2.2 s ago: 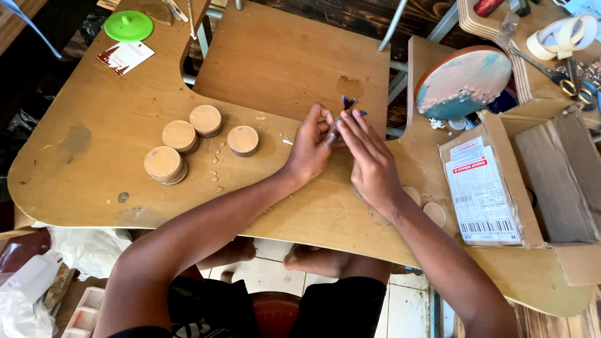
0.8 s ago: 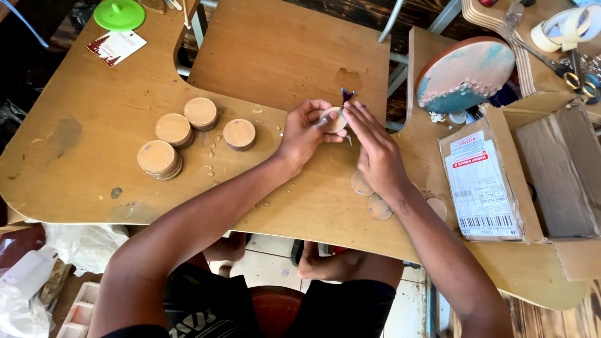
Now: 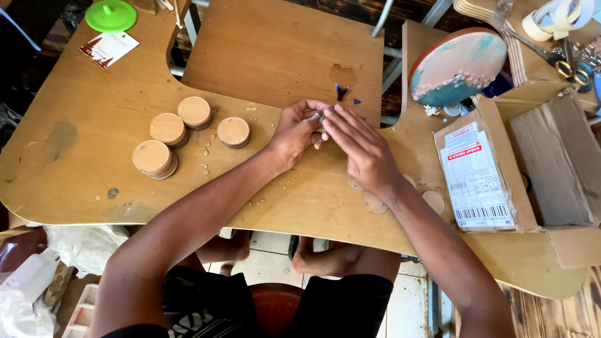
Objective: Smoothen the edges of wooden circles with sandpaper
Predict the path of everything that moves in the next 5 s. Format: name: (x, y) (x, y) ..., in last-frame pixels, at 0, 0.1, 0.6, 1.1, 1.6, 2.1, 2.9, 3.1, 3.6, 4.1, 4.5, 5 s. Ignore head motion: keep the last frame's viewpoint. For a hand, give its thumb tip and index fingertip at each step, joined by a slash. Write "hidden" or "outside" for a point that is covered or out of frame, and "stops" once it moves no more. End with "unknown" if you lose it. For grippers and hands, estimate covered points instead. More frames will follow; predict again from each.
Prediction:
tan wooden disc: (320, 120) (321, 120) (335, 116) (334, 113) (334, 116) (334, 120) (328, 118) (329, 116) (329, 117) (329, 114) (326, 113) (325, 110)
folded gray sandpaper: (321, 115) (322, 114) (352, 100) (345, 98) (346, 102) (346, 106) (335, 104) (336, 104) (340, 104) hidden hidden hidden
left hand: (324, 112)/(327, 110) (325, 112)/(327, 109) (339, 115)/(334, 107) (345, 114)/(325, 117) (340, 117)/(322, 97) (344, 120)/(330, 125) (334, 120)/(321, 122) (335, 118)/(321, 120) (336, 116)/(320, 120) (335, 114)/(319, 118) stops
right hand: (352, 135)/(322, 121) (354, 134)/(322, 119) (369, 121)/(352, 96) (362, 130)/(345, 97) (359, 128)/(348, 99) (359, 130)/(348, 99) (352, 135)/(336, 103) (352, 136)/(337, 103) (356, 135)/(342, 102) (358, 134)/(345, 102) (356, 135)/(340, 101) (356, 133)/(337, 102)

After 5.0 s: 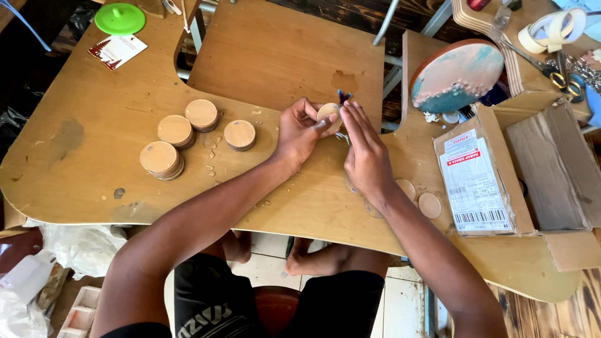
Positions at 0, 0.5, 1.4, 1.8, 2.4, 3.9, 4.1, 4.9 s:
tan wooden disc: (329, 115) (327, 110) (330, 97) (317, 123) (236, 167) stops
tan wooden disc: (352, 184) (352, 184) (352, 184) (352, 184) (352, 184) (362, 176) (351, 158) (326, 146)
folded gray sandpaper: hidden (360, 106) (362, 109) (362, 109) (359, 111) (379, 111) (372, 111) (372, 111)
left hand: (338, 115)/(321, 119) (333, 111)/(323, 92) (339, 114)/(325, 82) (321, 145)/(307, 111) (239, 189)/(217, 153) (361, 191)/(369, 163) (349, 176)/(360, 154) (316, 156)/(324, 147)
right hand: (359, 138)/(342, 107) (376, 135)/(363, 102) (375, 135)/(363, 103) (376, 132)/(362, 99) (374, 132)/(358, 104) (390, 130)/(380, 97) (385, 130)/(370, 99) (383, 122)/(369, 99)

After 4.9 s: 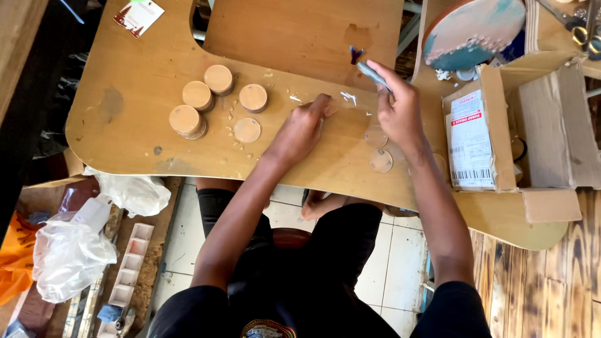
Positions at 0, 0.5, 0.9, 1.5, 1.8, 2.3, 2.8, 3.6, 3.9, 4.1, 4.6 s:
tan wooden disc: (329, 108) (328, 110) (323, 116) (318, 119) (318, 116) (313, 117) (316, 113) (312, 123) stops
folded gray sandpaper: (372, 74) (341, 106) (332, 106) (323, 107) (327, 104) (318, 106) (329, 106) (321, 107) (315, 110) (320, 108) (313, 108)
left hand: (319, 117)/(327, 109) (320, 117)/(325, 114) (318, 122)/(325, 114) (316, 123)/(324, 119) (313, 123)/(317, 116) (312, 124)/(317, 117) (312, 115)/(317, 107) (314, 127)/(314, 129) (313, 129)/(312, 129) stops
right hand: (382, 85)/(369, 62) (348, 128)/(339, 96) (340, 131)/(332, 99) (337, 132)/(323, 104) (338, 130)/(328, 104) (332, 133)/(319, 105) (337, 132)/(331, 102) (335, 131)/(320, 107) (331, 133)/(313, 110) (333, 131)/(320, 106) (330, 131)/(312, 106)

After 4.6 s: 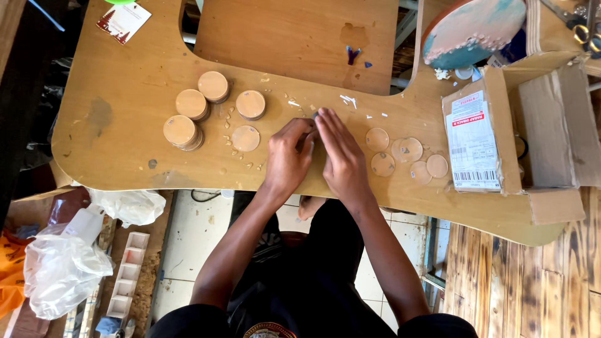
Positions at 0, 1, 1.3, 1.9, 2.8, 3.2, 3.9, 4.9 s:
folded gray sandpaper: (316, 117) (316, 117) (321, 111) (321, 113) (315, 115) (328, 111) (325, 111) (312, 121)
left hand: (311, 137)/(314, 134) (313, 134)/(310, 134) (312, 132)/(308, 134) (310, 132)/(307, 133) (309, 136)/(309, 134) (314, 132)/(317, 122) (313, 134)/(312, 132) (309, 137)/(306, 134)
right hand: (333, 140)/(315, 115) (332, 140)/(316, 117) (335, 139)/(321, 112) (334, 139)/(322, 112) (329, 141)/(316, 116) (339, 140)/(330, 112) (336, 141)/(326, 112) (323, 146)/(307, 129)

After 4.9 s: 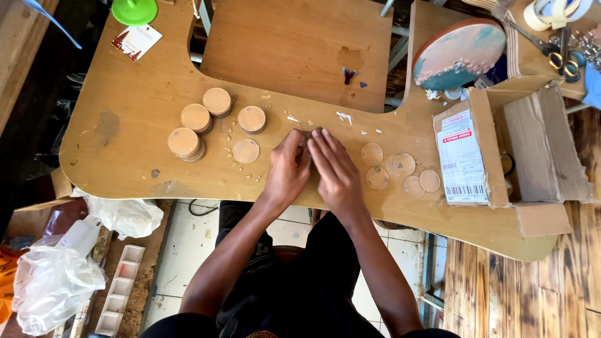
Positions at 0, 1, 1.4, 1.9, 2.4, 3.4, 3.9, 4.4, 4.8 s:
folded gray sandpaper: (311, 134) (322, 131) (323, 128) (320, 129) (323, 130) (321, 128) (316, 131) (314, 130) (309, 131)
left hand: (308, 150)/(305, 147) (313, 145)/(319, 138) (310, 142)/(313, 140) (310, 145)/(314, 142) (309, 143)/(310, 140) (313, 145)/(307, 152) (308, 150)/(299, 160) stops
right hand: (321, 158)/(306, 141) (334, 153)/(323, 132) (334, 151)/(324, 129) (331, 151)/(320, 131) (334, 152)/(324, 131) (333, 151)/(324, 129) (327, 152)/(316, 130) (325, 152)/(315, 130) (320, 153)/(309, 132)

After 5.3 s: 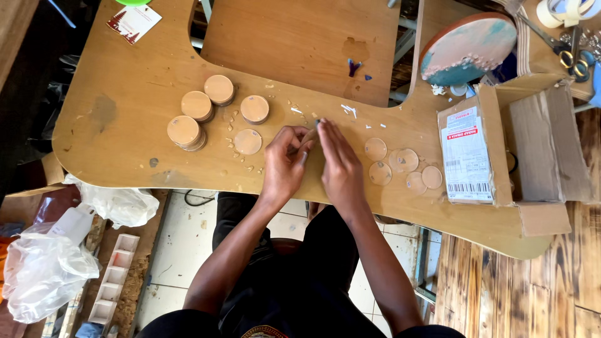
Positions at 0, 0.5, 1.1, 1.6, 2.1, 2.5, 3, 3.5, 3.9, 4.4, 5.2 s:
left hand: (311, 143)/(300, 151) (309, 140)/(301, 144) (312, 142)/(300, 150) (313, 141)/(299, 150) (314, 141)/(300, 151) (311, 143)/(298, 150) (303, 138)/(298, 130) (312, 141)/(307, 145) (309, 143)/(306, 146) (310, 141)/(302, 143) (307, 136)/(301, 139)
right hand: (328, 147)/(318, 123) (333, 146)/(320, 127) (324, 150)/(308, 134) (324, 149)/(309, 133) (322, 148)/(308, 132) (323, 150)/(308, 133) (332, 145)/(321, 124) (325, 141)/(313, 123) (318, 151)/(303, 136) (333, 142)/(321, 124) (329, 143)/(318, 124)

